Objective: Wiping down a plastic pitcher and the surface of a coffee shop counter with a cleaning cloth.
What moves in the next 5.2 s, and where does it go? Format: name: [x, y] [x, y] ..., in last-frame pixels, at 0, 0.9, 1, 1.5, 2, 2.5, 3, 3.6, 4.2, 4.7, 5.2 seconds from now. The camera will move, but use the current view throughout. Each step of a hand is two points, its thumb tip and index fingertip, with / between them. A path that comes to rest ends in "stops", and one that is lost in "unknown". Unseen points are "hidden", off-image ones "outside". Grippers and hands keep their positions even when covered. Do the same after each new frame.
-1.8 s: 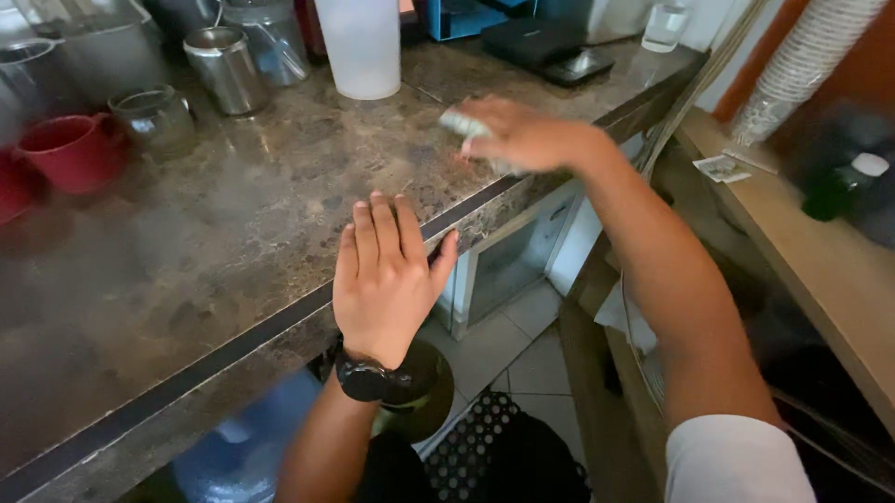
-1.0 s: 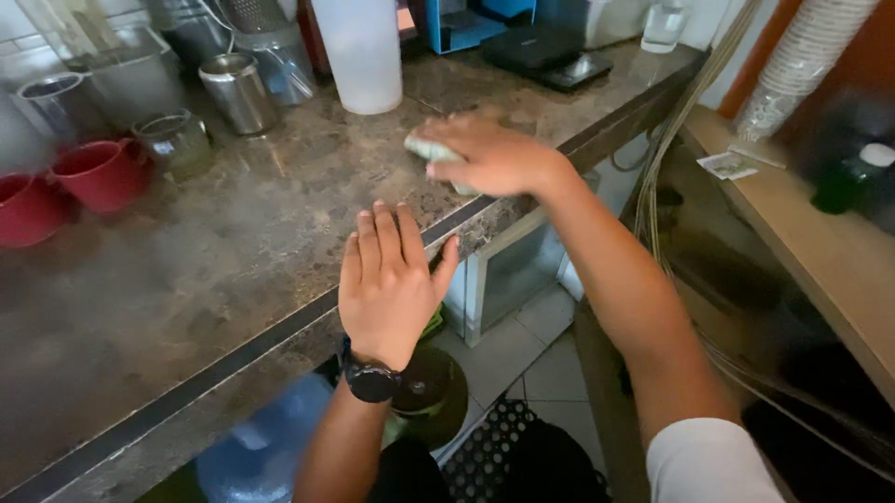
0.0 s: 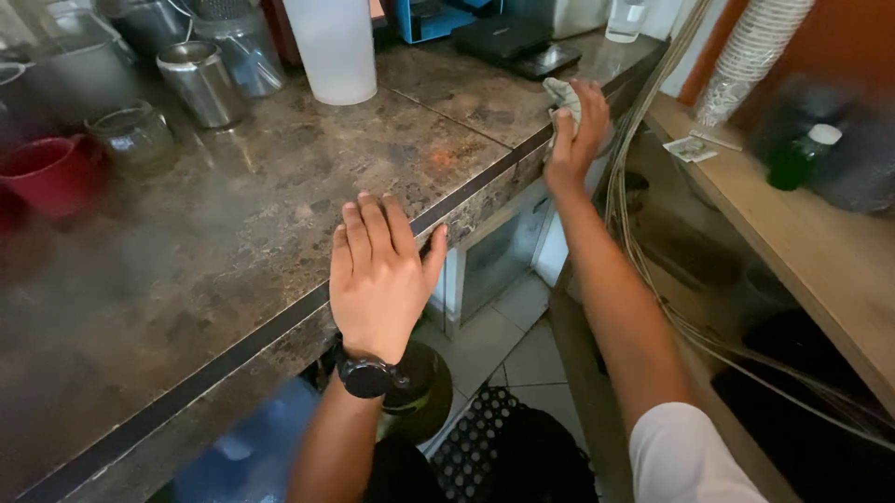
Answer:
pale cleaning cloth: [562, 101] [579, 125] [597, 122] [511, 200] [457, 248] [528, 156] [508, 169] [509, 167] [518, 167] [453, 193] [433, 172]
left hand: [434, 219]/[378, 194] [431, 227]/[379, 200] [434, 231]/[381, 204] [433, 229]/[382, 205] [442, 231]/[387, 207] [444, 227]/[387, 204] [442, 229]/[384, 207] [446, 230]/[388, 204] [447, 231]/[390, 207] [450, 234]/[386, 209] [444, 230]/[385, 207]
right hand: [561, 114]/[567, 84] [565, 140]/[595, 110] [585, 128]/[618, 111] [501, 213]/[524, 178] [441, 269]/[450, 233] [518, 173]/[531, 134] [501, 191]/[499, 145] [504, 184]/[503, 142] [510, 183]/[516, 141] [452, 201]/[445, 164] [429, 188]/[419, 140]

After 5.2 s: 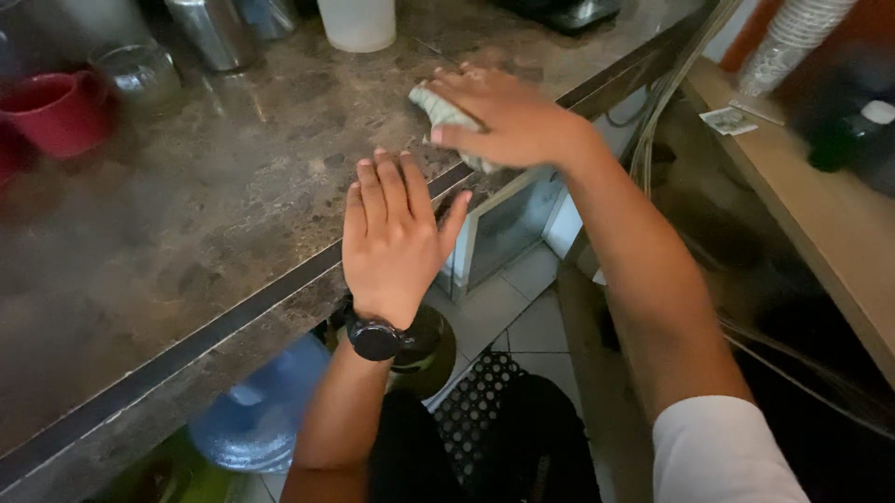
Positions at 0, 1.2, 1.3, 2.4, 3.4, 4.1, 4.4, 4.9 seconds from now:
pale cleaning cloth: [450, 117] [405, 77] [379, 42] outside outside outside outside outside
left hand: [460, 182]/[396, 153] [442, 155]/[388, 115] [425, 133]/[369, 92] outside outside outside outside outside
right hand: [445, 135]/[437, 80] [399, 101]/[380, 48] [376, 75]/[356, 18] outside outside outside outside outside

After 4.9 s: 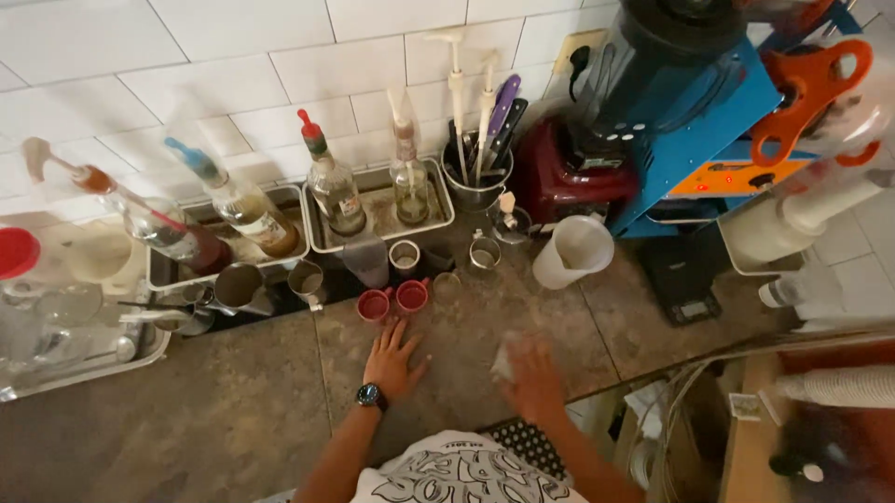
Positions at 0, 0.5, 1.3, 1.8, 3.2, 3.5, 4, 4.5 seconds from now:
pale cleaning cloth: [505, 361] [459, 373] [426, 391] [353, 412] [333, 417] [434, 382] [383, 409] [557, 351]
left hand: [428, 359]/[419, 333] [421, 367]/[414, 342] [345, 381]/[342, 350] [334, 378]/[333, 353] [316, 389]/[310, 366] [320, 391]/[313, 361] [401, 371]/[413, 352] [462, 343]/[469, 335]
right hand: [495, 374]/[511, 336] [456, 392]/[462, 356] [417, 409]/[422, 391] [359, 422]/[359, 387] [323, 439]/[332, 399] [421, 390]/[440, 362] [374, 421]/[389, 382] [540, 356]/[569, 338]

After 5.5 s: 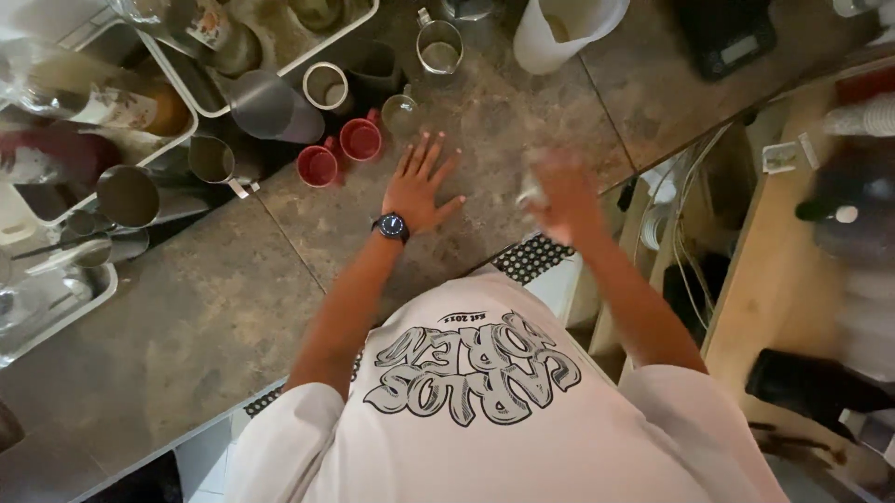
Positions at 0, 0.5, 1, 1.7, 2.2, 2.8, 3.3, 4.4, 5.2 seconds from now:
pale cleaning cloth: [533, 186] [507, 175] [518, 155] [533, 163] [634, 108] [589, 132] [517, 199] [513, 189] [536, 170]
left hand: [466, 198]/[458, 149] [460, 197]/[455, 150] [461, 191]/[458, 149] [468, 197]/[465, 153] [466, 198]/[463, 156] [464, 190]/[465, 152] [464, 184]/[467, 150] [447, 191]/[446, 155] [487, 169]/[468, 125]
right hand: [524, 201]/[529, 158] [509, 190]/[516, 147] [514, 169]/[536, 125] [532, 172]/[549, 136] [617, 118]/[656, 89] [570, 146]/[599, 110] [522, 214]/[522, 192] [513, 204]/[522, 173] [524, 190]/[541, 149]

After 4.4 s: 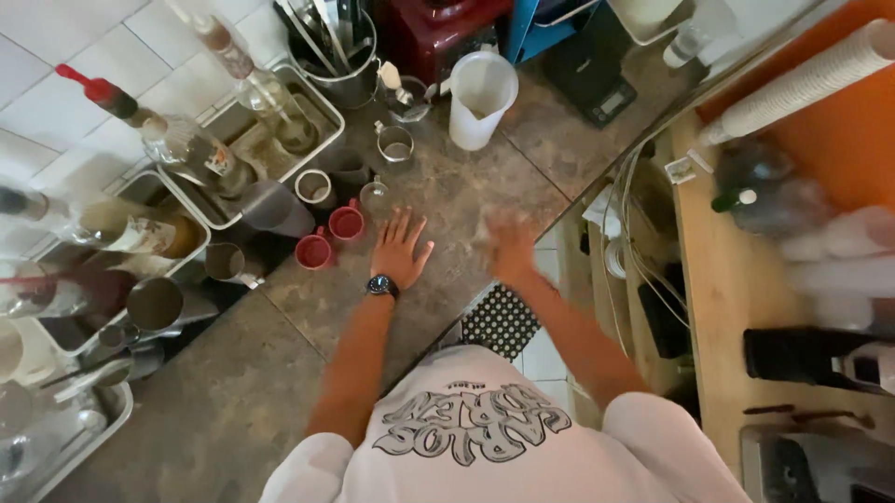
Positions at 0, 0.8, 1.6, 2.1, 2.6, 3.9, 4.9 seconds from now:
pale cleaning cloth: [485, 233] [499, 212] [559, 98] [513, 44] [458, 1] [456, 12] [421, 29]
translucent white plastic pitcher: [481, 99] [481, 99] [496, 114] [475, 166] [474, 152] stops
left hand: [432, 245]/[424, 218] [459, 220]/[435, 191] [515, 145]/[472, 119] [480, 207]/[456, 165] [476, 178]/[450, 145] [476, 187]/[442, 153] [463, 201]/[433, 160]
right hand: [489, 245]/[488, 218] [493, 230]/[497, 195] [551, 109]/[558, 82] [510, 57]/[516, 40] [466, 19]/outside [463, 22]/outside [426, 36]/[419, 13]

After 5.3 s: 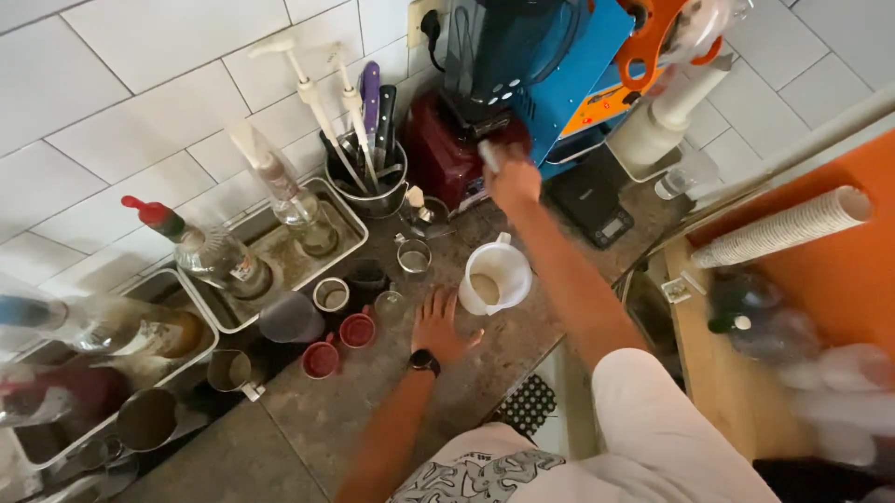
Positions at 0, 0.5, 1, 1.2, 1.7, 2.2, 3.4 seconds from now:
pale cleaning cloth: [489, 156] [472, 169] [482, 167] [502, 147] [515, 141] [505, 162] [506, 159]
right hand: [486, 166]/[491, 150] [475, 176]/[476, 160] [485, 171]/[483, 154] [498, 156]/[501, 138] [508, 155]/[513, 136] [507, 175]/[508, 148] [502, 179]/[501, 153]

